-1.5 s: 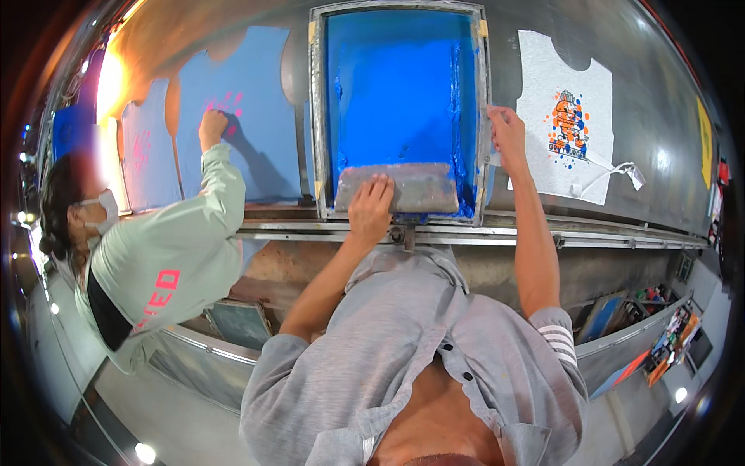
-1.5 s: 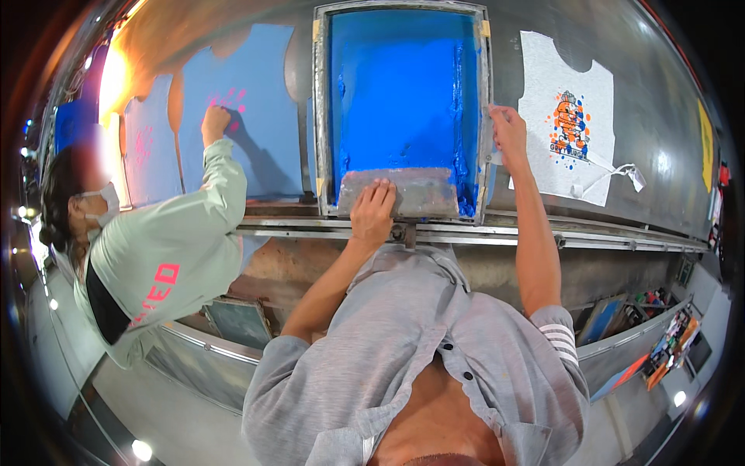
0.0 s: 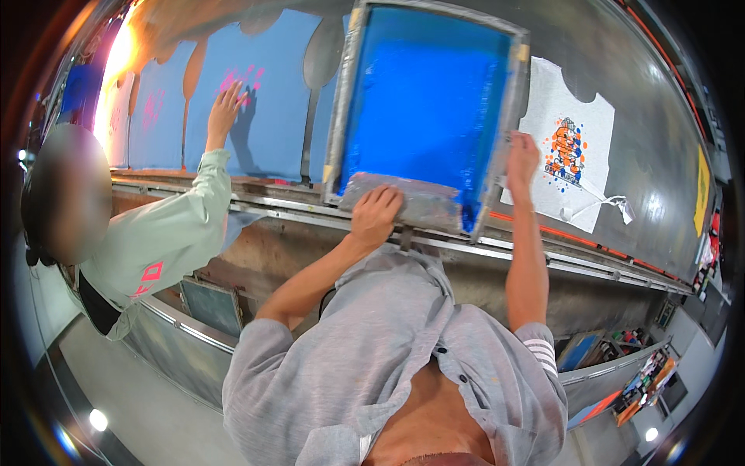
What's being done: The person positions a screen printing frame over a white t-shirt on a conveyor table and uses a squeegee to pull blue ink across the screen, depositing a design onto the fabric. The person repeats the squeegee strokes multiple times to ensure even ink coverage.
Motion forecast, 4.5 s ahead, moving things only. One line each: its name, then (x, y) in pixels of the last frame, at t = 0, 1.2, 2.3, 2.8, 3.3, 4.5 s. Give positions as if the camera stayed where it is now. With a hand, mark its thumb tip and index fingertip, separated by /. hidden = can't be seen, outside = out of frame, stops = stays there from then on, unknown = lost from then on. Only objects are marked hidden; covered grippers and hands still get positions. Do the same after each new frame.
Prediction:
metal screen printing frame with blue mesh: (426, 116) (562, 199) (546, 167) (435, 116) (246, 82) (237, 82)
wide flat squeegee: (403, 202) (520, 259) (515, 236) (404, 190) (227, 150) (215, 164)
left hand: (390, 209)/(400, 194) (514, 259)/(519, 254) (499, 234)/(507, 236) (388, 194)/(394, 184) (214, 161)/(213, 147) (196, 165)/(208, 156)
right hand: (515, 133)/(513, 134) (628, 269)/(624, 269) (622, 210)/(620, 207) (538, 133)/(536, 129) (320, 66)/(320, 67) (308, 75)/(312, 74)

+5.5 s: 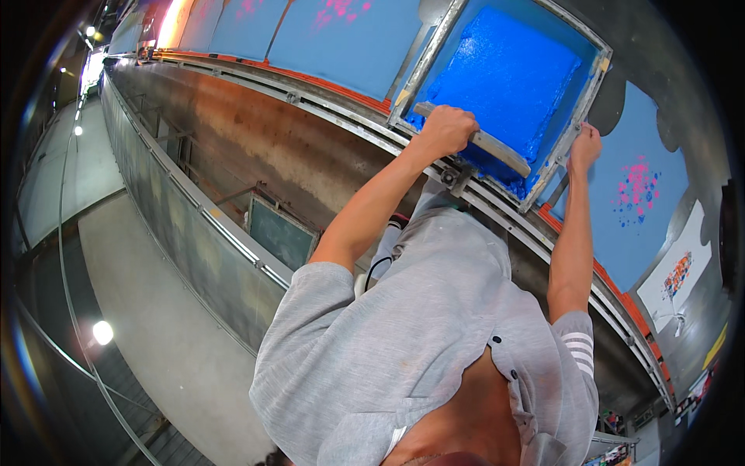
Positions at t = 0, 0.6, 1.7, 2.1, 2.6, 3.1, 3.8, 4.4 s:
metal screen printing frame with blue mesh: (506, 91) (507, 80) (507, 80) (507, 80) (507, 80) (507, 80) (503, 84) (504, 75)
wide flat squeegee: (475, 139) (508, 85) (477, 139) (545, 31) (485, 119) (468, 146) (540, 19) (455, 136)
left hand: (462, 132)/(473, 131) (492, 79)/(502, 80) (442, 119)/(447, 120) (510, 9)/(522, 12) (451, 105)/(467, 102) (451, 139)/(459, 139) (522, 10)/(531, 13) (437, 129)/(455, 121)
right hand: (586, 125)/(583, 121) (538, 103)/(540, 99) (504, 163)/(505, 155) (571, 52)/(571, 48) (515, 146)/(514, 137) (565, 132)/(585, 124) (578, 134)/(579, 133) (585, 116)/(584, 117)

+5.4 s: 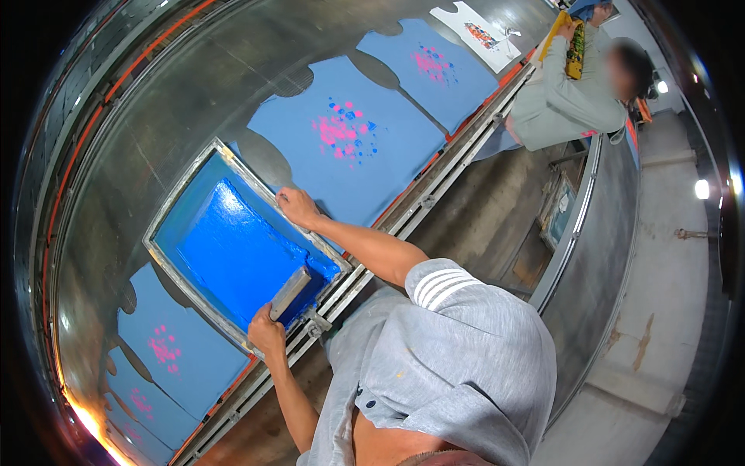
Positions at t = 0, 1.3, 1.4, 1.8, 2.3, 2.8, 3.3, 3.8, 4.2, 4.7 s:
metal screen printing frame with blue mesh: (242, 247) (236, 252) (236, 252) (236, 252) (236, 252) (236, 252) (246, 243) (250, 247) (245, 247) (182, 323)
wide flat squeegee: (281, 304) (269, 286) (277, 294) (242, 263) (225, 242) (276, 304) (274, 288) (206, 217) (284, 316) (219, 379)
left hand: (268, 321)/(268, 305) (253, 312)/(250, 298) (261, 320)/(258, 306) (224, 291)/(224, 278) (209, 267)/(210, 262) (278, 312)/(272, 306) (261, 297)/(260, 290) (200, 228)/(203, 213) (288, 328)/(278, 312) (218, 390)/(212, 376)
right hand: (279, 198)/(280, 198) (295, 265)/(285, 265) (304, 274)/(295, 273) (266, 237)/(260, 238) (247, 216)/(238, 217) (297, 308)/(278, 281) (283, 191)/(288, 183) (287, 194)/(294, 186) (275, 186)/(280, 180) (198, 286)/(201, 281)

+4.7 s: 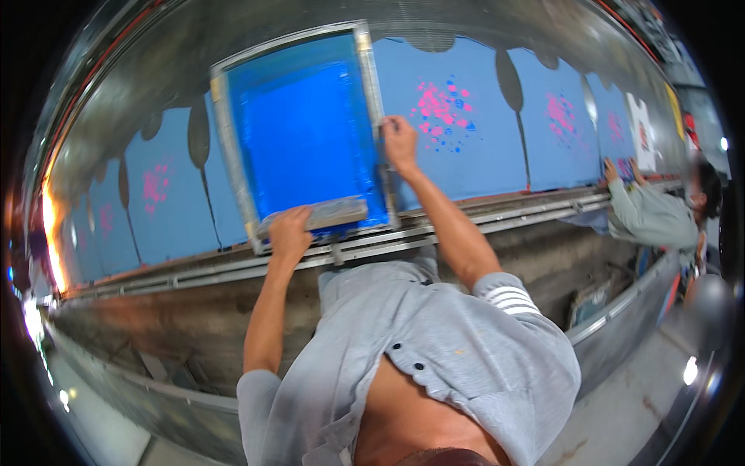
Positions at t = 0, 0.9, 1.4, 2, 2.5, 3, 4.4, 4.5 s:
metal screen printing frame with blue mesh: (305, 140) (271, 149) (271, 149) (271, 149) (271, 149) (271, 149) (282, 154) (273, 153)
wide flat squeegee: (313, 218) (274, 200) (271, 117) (280, 204) (271, 108) (276, 204) (280, 236) (272, 235)
left hand: (301, 228)/(308, 210) (263, 209)/(270, 195) (243, 128)/(245, 126) (248, 211)/(253, 207) (241, 120)/(243, 118) (252, 214)/(256, 207) (263, 250)/(267, 230) (257, 248)/(260, 228)
right hand: (384, 120)/(384, 119) (304, 143)/(312, 143) (303, 104)/(300, 102) (314, 193)/(313, 191) (302, 97)/(297, 95) (307, 203)/(306, 193) (345, 123)/(348, 124) (340, 125)/(342, 125)

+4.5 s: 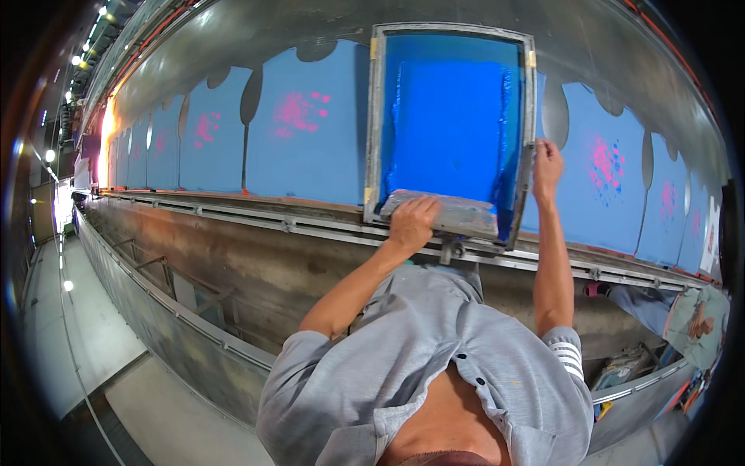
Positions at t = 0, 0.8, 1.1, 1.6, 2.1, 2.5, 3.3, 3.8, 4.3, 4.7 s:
metal screen printing frame with blue mesh: (449, 133) (325, 124) (314, 125) (314, 125) (314, 125) (314, 125) (314, 125) (325, 128) (327, 127) (321, 125)
wide flat squeegee: (440, 214) (315, 183) (306, 152) (320, 82) (304, 175) (312, 90) (303, 173) (309, 131) (307, 131) (291, 193)
left hand: (416, 221)/(429, 202) (294, 185)/(302, 179) (287, 155)/(292, 148) (294, 89)/(300, 86) (281, 181)/(288, 170) (286, 98)/(296, 91) (284, 181)/(291, 168) (294, 132)/(304, 127) (295, 137)/(305, 125) (281, 202)/(288, 183)
right hand: (530, 137)/(528, 137) (386, 117)/(390, 119) (353, 111)/(360, 109) (347, 82)/(343, 78) (332, 180)/(327, 175) (342, 87)/(339, 87) (320, 176)/(326, 156) (385, 125)/(396, 123) (386, 118)/(398, 124) (376, 112)/(379, 115)

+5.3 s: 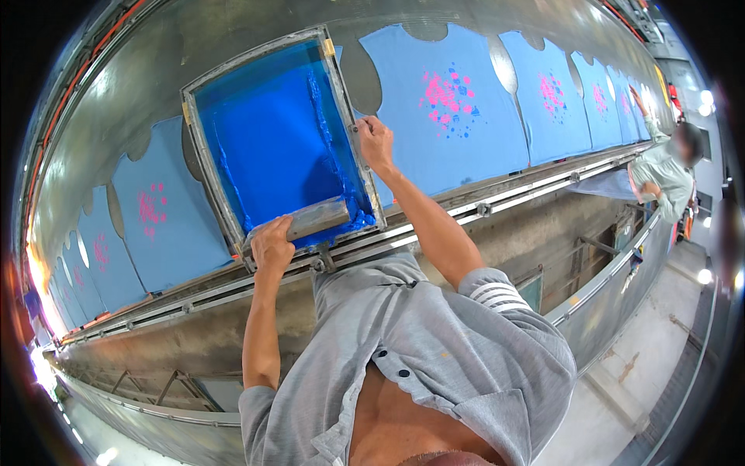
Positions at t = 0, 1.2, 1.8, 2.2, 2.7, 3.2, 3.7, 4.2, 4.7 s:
metal screen printing frame with blue mesh: (279, 146) (281, 151) (281, 151) (281, 151) (281, 151) (290, 150) (291, 154) (280, 152) (174, 195)
wide flat squeegee: (299, 225) (280, 154) (287, 185) (267, 98) (297, 211) (294, 203) (269, 118) (284, 234) (184, 268)
left hand: (282, 238)/(288, 217) (250, 172)/(256, 160) (253, 198)/(260, 186) (236, 118)/(244, 108) (267, 228)/(270, 212) (276, 209)/(282, 202) (253, 126)/(262, 117) (273, 250)/(274, 226) (172, 280)/(173, 264)
right hand: (361, 118)/(360, 121) (318, 144)/(309, 140) (323, 169)/(319, 169) (301, 87)/(298, 86) (326, 209)/(322, 195) (360, 121)/(365, 118) (364, 124)/(371, 120) (345, 113)/(349, 114) (208, 180)/(215, 178)

